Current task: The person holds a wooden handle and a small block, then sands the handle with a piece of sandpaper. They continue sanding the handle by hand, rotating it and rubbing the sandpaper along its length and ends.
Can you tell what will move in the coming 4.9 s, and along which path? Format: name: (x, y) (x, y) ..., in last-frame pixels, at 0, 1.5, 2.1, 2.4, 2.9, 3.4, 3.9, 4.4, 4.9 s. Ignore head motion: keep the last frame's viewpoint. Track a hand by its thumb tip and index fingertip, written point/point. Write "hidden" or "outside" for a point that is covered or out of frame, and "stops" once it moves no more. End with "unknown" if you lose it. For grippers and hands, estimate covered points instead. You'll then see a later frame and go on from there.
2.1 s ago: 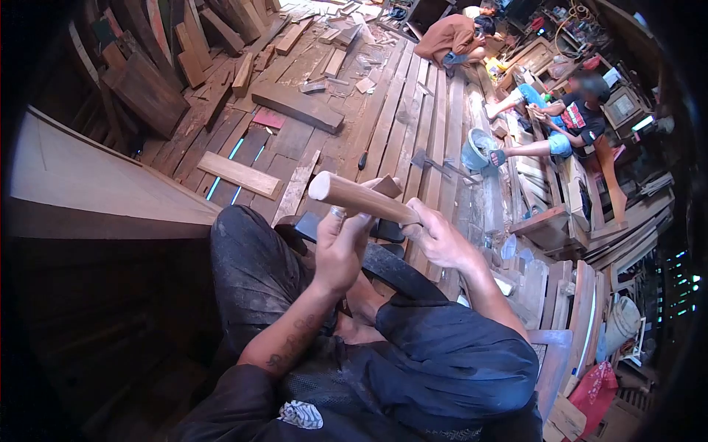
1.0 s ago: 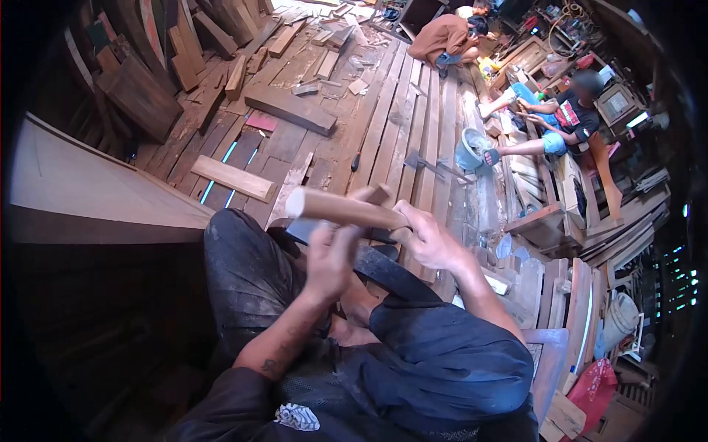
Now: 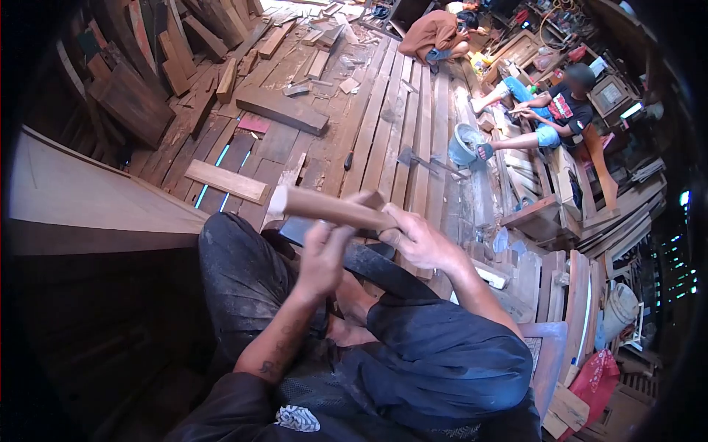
wooden handle: (335, 210) (349, 192) (354, 195) (354, 191) (337, 207) (344, 198) (337, 209) (352, 197) (340, 214)
folded brown sandpaper: (358, 207) (358, 199) (365, 209) (361, 207) (356, 225) (326, 208) (358, 212) (310, 205) (340, 201)
left hand: (353, 224)/(359, 198) (352, 219)/(364, 188) (355, 224)/(369, 193) (353, 223)/(361, 196) (353, 231)/(361, 206) (330, 217)/(339, 190) (348, 230)/(354, 201) (308, 213)/(312, 181) (330, 224)/(334, 192)
right hand: (381, 229)/(385, 217) (382, 224)/(382, 212) (378, 229)/(380, 216) (382, 227)/(381, 209) (378, 233)/(373, 191) (380, 233)/(374, 199) (377, 233)/(382, 222) (383, 228)/(387, 219) (378, 237)/(382, 226)

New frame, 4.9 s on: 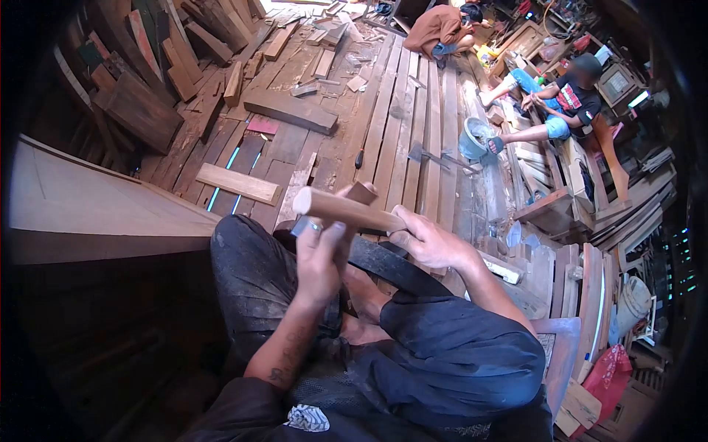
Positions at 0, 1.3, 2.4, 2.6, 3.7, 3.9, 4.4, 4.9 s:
wooden handle: (351, 212) (358, 203) (357, 196) (355, 199) (358, 190) (357, 176) (372, 179) (408, 188)
folded brown sandpaper: (350, 200) (349, 192) (364, 211) (352, 201) (372, 201) (378, 206) (368, 215) (345, 194)
left hand: (339, 223)/(343, 191) (344, 215)/(352, 182) (363, 222)/(372, 201) (351, 219)/(362, 193) (366, 219)/(374, 194) (384, 217)/(384, 190) (389, 219)/(386, 197) (346, 205)/(353, 176)
right hand: (389, 234)/(393, 223) (392, 231)/(392, 219) (389, 226)/(403, 164) (390, 222)/(404, 166) (392, 222)/(410, 158) (390, 220)/(406, 160) (398, 217)/(412, 148) (414, 201)/(414, 184)

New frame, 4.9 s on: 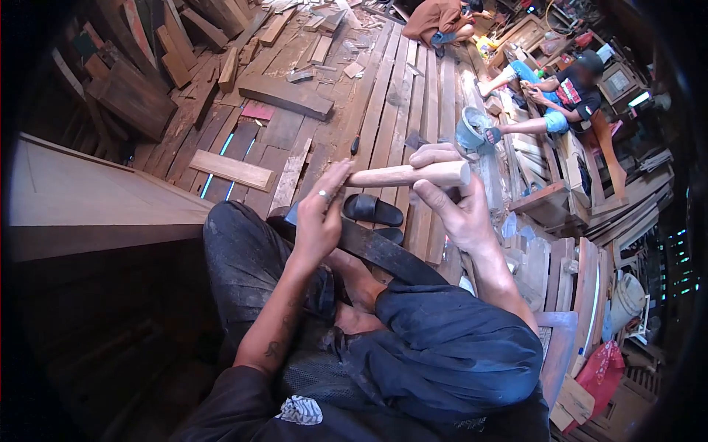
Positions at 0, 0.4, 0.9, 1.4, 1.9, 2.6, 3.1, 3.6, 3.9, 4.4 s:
wooden handle: (407, 175) (371, 190) (364, 206) (365, 222) (363, 224) (368, 227) (361, 225) (363, 227) (361, 227) (353, 223)
folded brown sandpaper: (341, 180) (302, 176) (353, 199) (347, 216) (338, 215) (313, 204) (293, 205) (344, 220) (337, 216) (377, 231)
left hand: (342, 191)/(350, 161) (308, 186)/(307, 157) (343, 224)/(366, 196) (332, 244)/(358, 212) (326, 246)/(350, 207) (309, 236)/(324, 197) (285, 230)/(302, 195) (329, 252)/(355, 214) (325, 245)/(345, 209) (364, 264)/(392, 229)
right hand: (414, 188)/(414, 170) (397, 213)/(387, 190) (384, 232)/(370, 207) (383, 241)/(367, 222) (383, 245)/(365, 222) (383, 246)/(364, 229) (387, 250)/(366, 235) (386, 249)/(365, 226) (384, 249)/(364, 229) (383, 249)/(373, 249)

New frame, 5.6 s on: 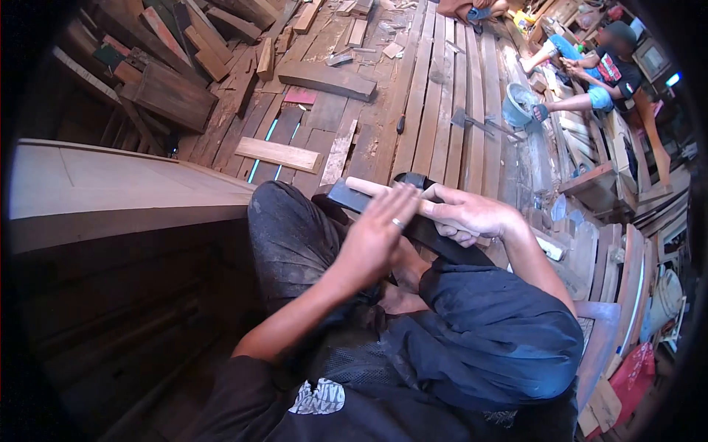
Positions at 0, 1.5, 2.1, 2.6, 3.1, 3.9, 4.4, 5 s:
folded brown sandpaper: (406, 200) (371, 192) (403, 204) (358, 187) (362, 183) (358, 185) (383, 194) (365, 186)
left hand: (388, 232)/(419, 193) (364, 217)/(386, 182) (387, 239)/(415, 201) (351, 219)/(369, 179) (354, 214)/(372, 175) (355, 214)/(372, 175) (373, 224)/(395, 185) (361, 218)/(382, 179)
right hand: (426, 205)/(422, 212) (422, 211)/(423, 215) (422, 217)/(424, 215) (423, 208)/(421, 216) (425, 213)/(420, 221) (428, 209)/(429, 224) stops

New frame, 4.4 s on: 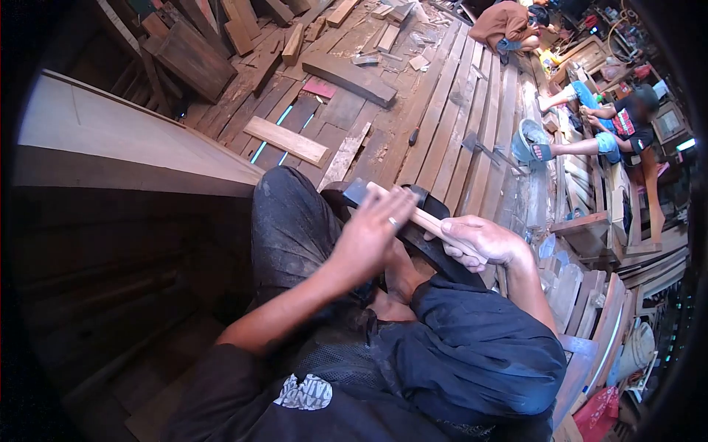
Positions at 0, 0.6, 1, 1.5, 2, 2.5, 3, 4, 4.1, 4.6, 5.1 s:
folded brown sandpaper: (402, 202) (386, 191) (414, 210) (381, 184) (397, 194) (424, 214) (410, 202) (376, 181) (399, 201) (416, 212) (408, 207)
left hand: (386, 229)/(415, 197) (374, 222)/(404, 188) (393, 241)/(425, 209) (368, 212)/(396, 180) (380, 220)/(409, 190) (398, 238)/(432, 211) (393, 226)/(420, 198) (369, 208)/(390, 179) (390, 225)/(413, 198) (394, 241)/(426, 211) (385, 232)/(414, 205)
right hand: (443, 222)/(438, 242) (445, 221)/(440, 240) (439, 237)/(435, 228) (443, 227)/(434, 228) (442, 225)/(436, 229) (439, 238)/(438, 230) (441, 239)/(438, 232) (441, 235)/(437, 232) (441, 237)/(436, 234) (440, 236)/(432, 234) (444, 226)/(440, 244)

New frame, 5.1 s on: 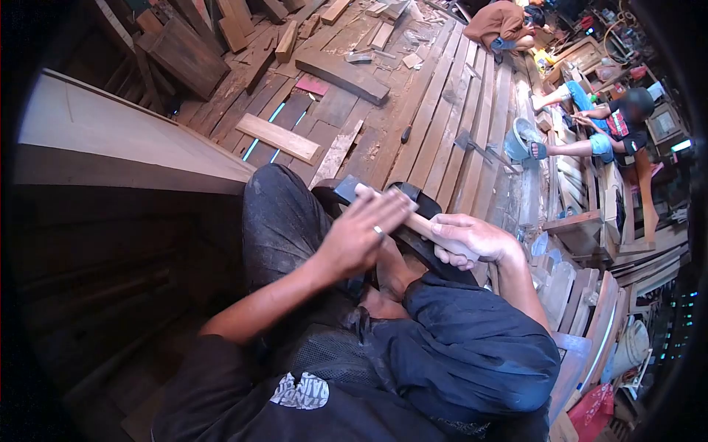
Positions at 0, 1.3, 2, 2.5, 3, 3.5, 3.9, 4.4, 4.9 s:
wooden handle: (417, 222) (418, 214) (421, 216) (420, 215) (417, 218) (413, 214) (414, 214) (414, 220) (404, 215)
folded brown sandpaper: (399, 204) (406, 201) (384, 186) (407, 206) (402, 198) (372, 186) (383, 187) (382, 190) (354, 182)
left hand: (376, 229)/(405, 203) (383, 229)/(416, 199) (369, 217)/(395, 181) (389, 242)/(415, 205) (378, 231)/(409, 196) (354, 215)/(381, 182) (364, 214)/(393, 185) (366, 220)/(395, 191) (339, 206)/(359, 173)

